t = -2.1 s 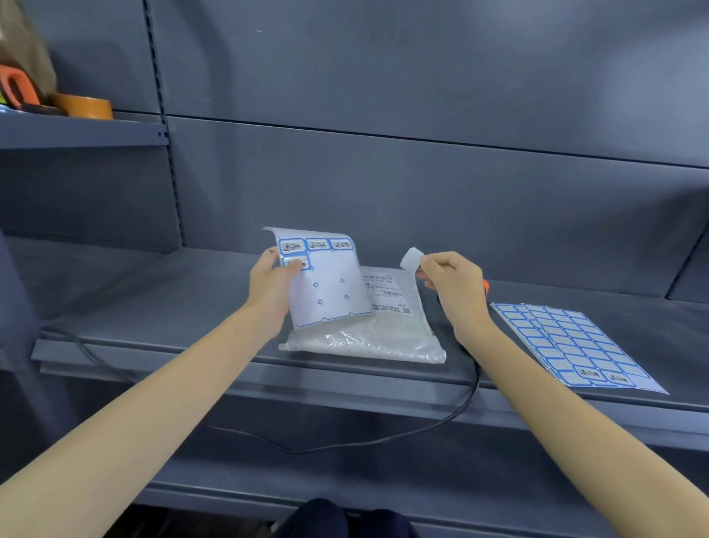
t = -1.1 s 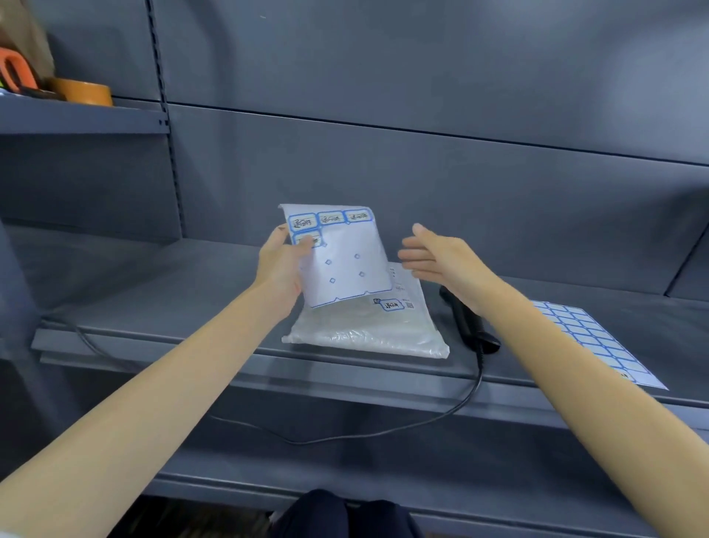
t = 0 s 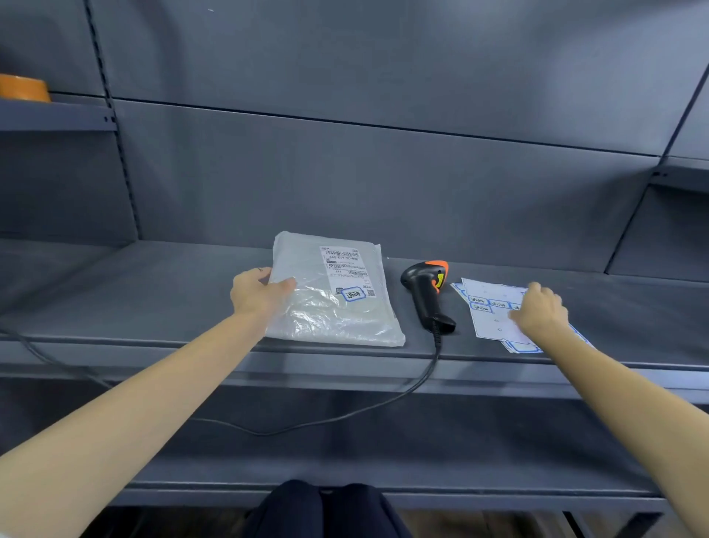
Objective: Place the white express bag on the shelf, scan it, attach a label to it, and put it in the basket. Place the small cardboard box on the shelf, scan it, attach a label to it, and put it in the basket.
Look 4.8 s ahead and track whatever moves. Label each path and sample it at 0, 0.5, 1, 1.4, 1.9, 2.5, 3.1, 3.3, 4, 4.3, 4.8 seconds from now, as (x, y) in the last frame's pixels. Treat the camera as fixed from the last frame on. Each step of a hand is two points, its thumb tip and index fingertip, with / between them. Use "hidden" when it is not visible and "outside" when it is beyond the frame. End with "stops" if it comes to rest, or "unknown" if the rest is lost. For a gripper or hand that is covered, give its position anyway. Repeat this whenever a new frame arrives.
white express bag: (331, 288) (402, 265) (655, 339) outside outside outside outside outside outside outside hidden
small blue-bordered label: (353, 294) (420, 267) (670, 349) outside outside outside outside outside outside hidden hidden
left hand: (292, 279)/(286, 277) (351, 259)/(358, 255) (570, 313)/(581, 315) outside outside outside outside outside outside/(571, 532) (481, 483)/(470, 445) (314, 460)/(299, 432)
right hand: (516, 312)/(533, 299) (519, 291)/(537, 283) outside outside outside outside outside outside outside (510, 494)/(520, 477) (331, 437)/(339, 412)

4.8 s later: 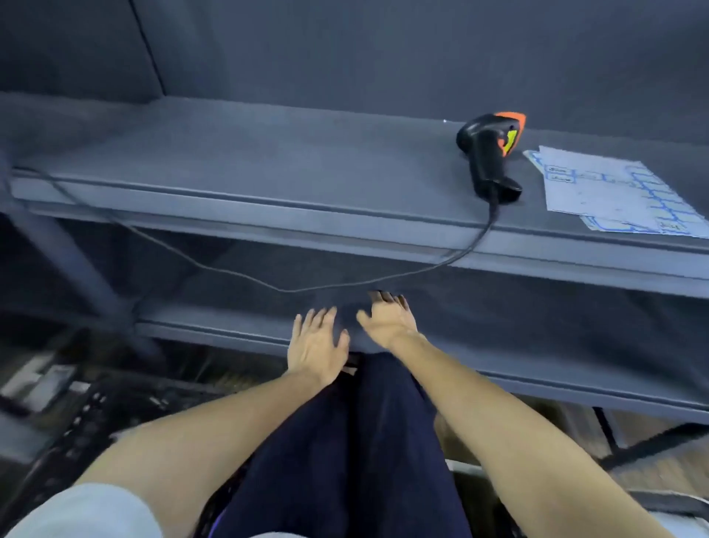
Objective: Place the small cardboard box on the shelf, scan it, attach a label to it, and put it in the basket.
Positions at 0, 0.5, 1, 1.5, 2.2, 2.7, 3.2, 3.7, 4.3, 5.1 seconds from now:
small cardboard box: hidden (185, 490) (185, 490) (185, 492) (218, 479) (208, 482) (144, 482) (22, 363) (115, 77) (395, 77)
left hand: (343, 326)/(330, 301) (181, 386)/(165, 367) (154, 476)/(142, 479) (168, 511)/(154, 537) (188, 482)/(204, 512) (185, 491)/(157, 527) (121, 509)/outside (6, 428)/outside (89, 153)/(36, 165) (320, 74)/(291, 78)
right hand: (361, 308)/(373, 289) (209, 372)/(223, 349) (169, 457)/(181, 427) (177, 477)/(188, 453) (188, 464)/(198, 447) (182, 466)/(191, 445) (178, 455)/(185, 429) (106, 345)/(108, 317) (232, 108)/(240, 98) (432, 53)/(450, 42)

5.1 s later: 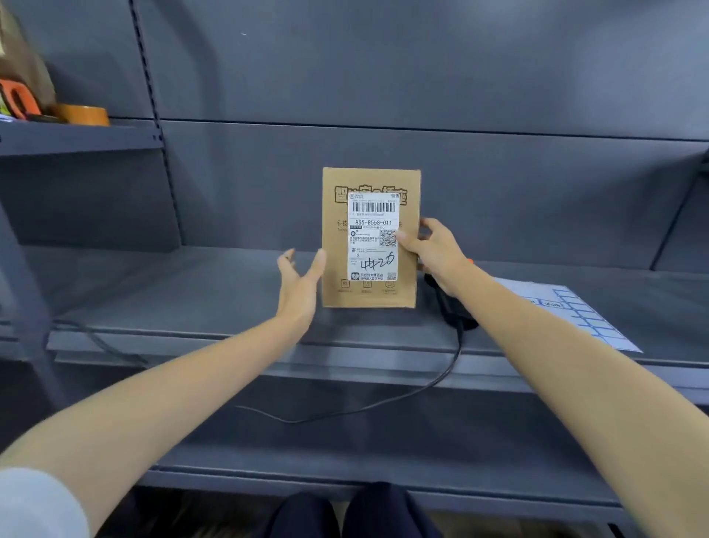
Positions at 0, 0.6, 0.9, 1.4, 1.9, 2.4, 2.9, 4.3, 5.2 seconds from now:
partly used label sheet: (537, 302) (537, 302) (537, 302) (537, 302) (537, 302) (537, 302) (537, 302) (529, 305) (423, 234)
small cardboard box: (371, 237) (373, 251) (370, 251) (365, 256) (361, 258) (359, 259) (361, 260) (358, 278) (347, 331)
black and orange barcode scanner: (452, 305) (452, 305) (446, 280) (460, 256) (377, 287) (364, 304) (370, 308) (443, 306) (443, 306)
small blue-bordered label: (506, 306) (506, 306) (506, 306) (506, 306) (506, 306) (506, 306) (506, 306) (507, 304) (395, 241)
left hand: (320, 250)/(297, 248) (347, 273)/(330, 241) (347, 272)/(331, 239) (345, 272)/(329, 241) (345, 277)/(330, 245) (346, 278)/(330, 246) (346, 276)/(329, 246) (337, 273)/(328, 270) (385, 230)/(386, 247)
right hand: (397, 233)/(408, 222) (435, 233)/(437, 247) (430, 279)/(451, 275) (443, 256)/(472, 255) (380, 290)/(397, 281) (361, 300)/(387, 285) (371, 303)/(390, 297) (533, 322)/(552, 325) (435, 238)/(448, 226)

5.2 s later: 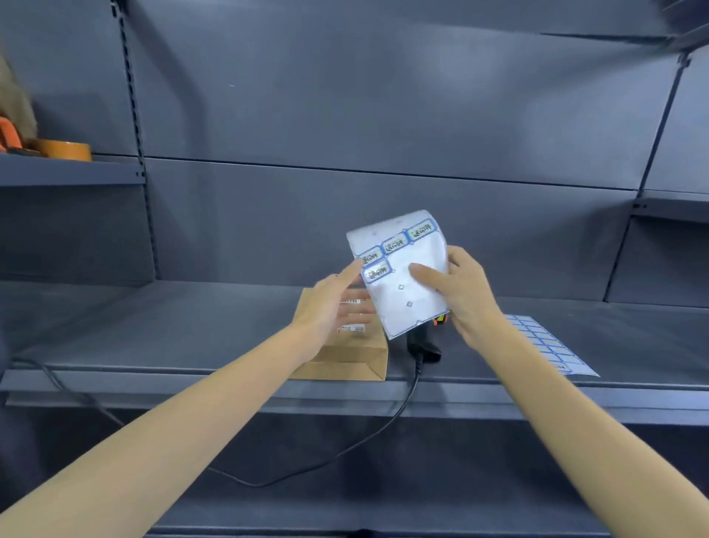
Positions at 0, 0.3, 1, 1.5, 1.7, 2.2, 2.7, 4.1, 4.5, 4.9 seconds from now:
partly used label sheet: (401, 266) (380, 278) (370, 307) (368, 305) (360, 298) (241, 273) (241, 274) (502, 338) (509, 343) (509, 343)
small cardboard box: (346, 338) (346, 338) (346, 338) (346, 338) (346, 338) (346, 338) (346, 338) (357, 325) (467, 299) (707, 405)
small blue-bordered label: (377, 272) (357, 287) (355, 297) (364, 289) (361, 275) (362, 297) (344, 325) (362, 321) (463, 296) (706, 416)
left hand: (367, 262)/(367, 279) (353, 315)/(350, 290) (351, 311)/(355, 299) (341, 310)/(348, 294) (330, 307)/(337, 292) (211, 304)/(212, 277) (209, 301)/(208, 275) (328, 317)/(322, 311) (423, 291)/(414, 280) (645, 395)/(627, 369)
right hand: (413, 270)/(423, 260) (392, 298)/(424, 272) (360, 303)/(357, 302) (367, 286)/(362, 295) (370, 276)/(365, 280) (361, 295)/(360, 298) (349, 317)/(366, 329) (519, 331)/(538, 326) (585, 343)/(607, 327) outside

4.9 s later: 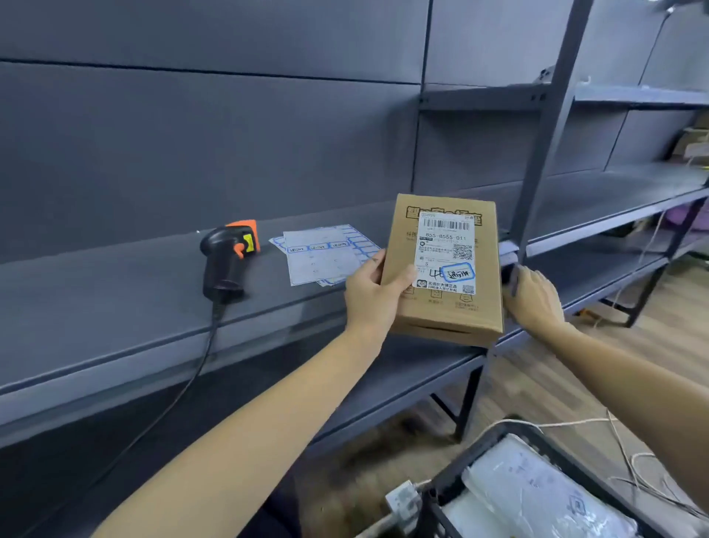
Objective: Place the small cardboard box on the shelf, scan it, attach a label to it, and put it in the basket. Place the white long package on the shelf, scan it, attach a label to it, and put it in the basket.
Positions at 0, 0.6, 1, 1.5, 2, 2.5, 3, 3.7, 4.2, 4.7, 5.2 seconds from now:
small cardboard box: (443, 264) (546, 447) (528, 525) outside outside outside outside hidden hidden hidden hidden
small blue-bordered label: (458, 272) (547, 469) outside outside hidden hidden hidden hidden hidden hidden hidden
left hand: (416, 269)/(404, 250) (512, 446)/(505, 420) (504, 515)/(493, 495) (522, 526)/(501, 510) (492, 517)/(484, 500) (488, 520)/(481, 494) (422, 460)/(412, 436) (197, 471)/(183, 446) outside outside outside
right hand: (508, 291)/(517, 286) (567, 461)/(574, 449) (577, 509)/(564, 510) outside outside outside (489, 473)/(500, 455) (234, 440)/(248, 412) outside outside outside

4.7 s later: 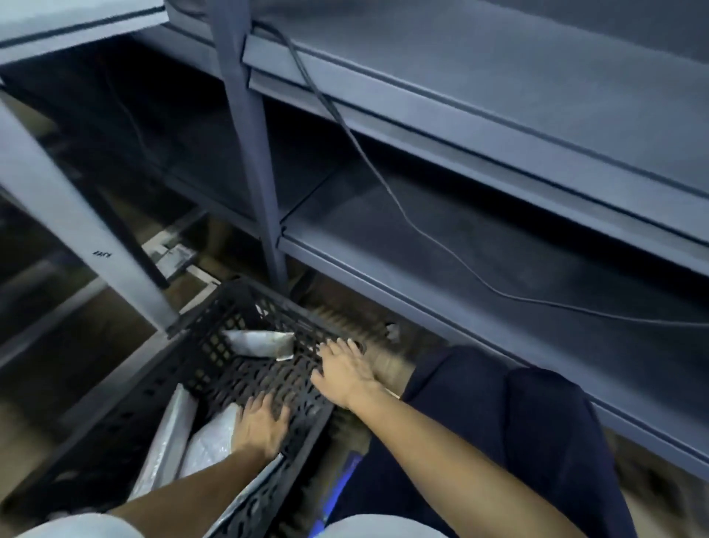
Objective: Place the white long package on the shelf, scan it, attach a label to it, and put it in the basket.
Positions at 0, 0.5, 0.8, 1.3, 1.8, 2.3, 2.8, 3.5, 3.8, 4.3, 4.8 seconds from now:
long white bubble package: (164, 444) (164, 444) (161, 438) (186, 428) (212, 373) (187, 274) outside outside outside outside outside
left hand: (284, 401)/(270, 389) (211, 448)/(188, 439) (174, 469)/(141, 456) (198, 461)/(179, 460) (212, 411)/(198, 396) (180, 306)/(157, 293) (197, 44)/(154, 9) outside outside outside outside
right hand: (314, 365)/(324, 336) (279, 401)/(286, 375) (276, 409)/(283, 384) (275, 401)/(281, 378) (281, 372)/(287, 342) (281, 276)/(289, 238) (445, 30)/(445, 0) outside outside unknown

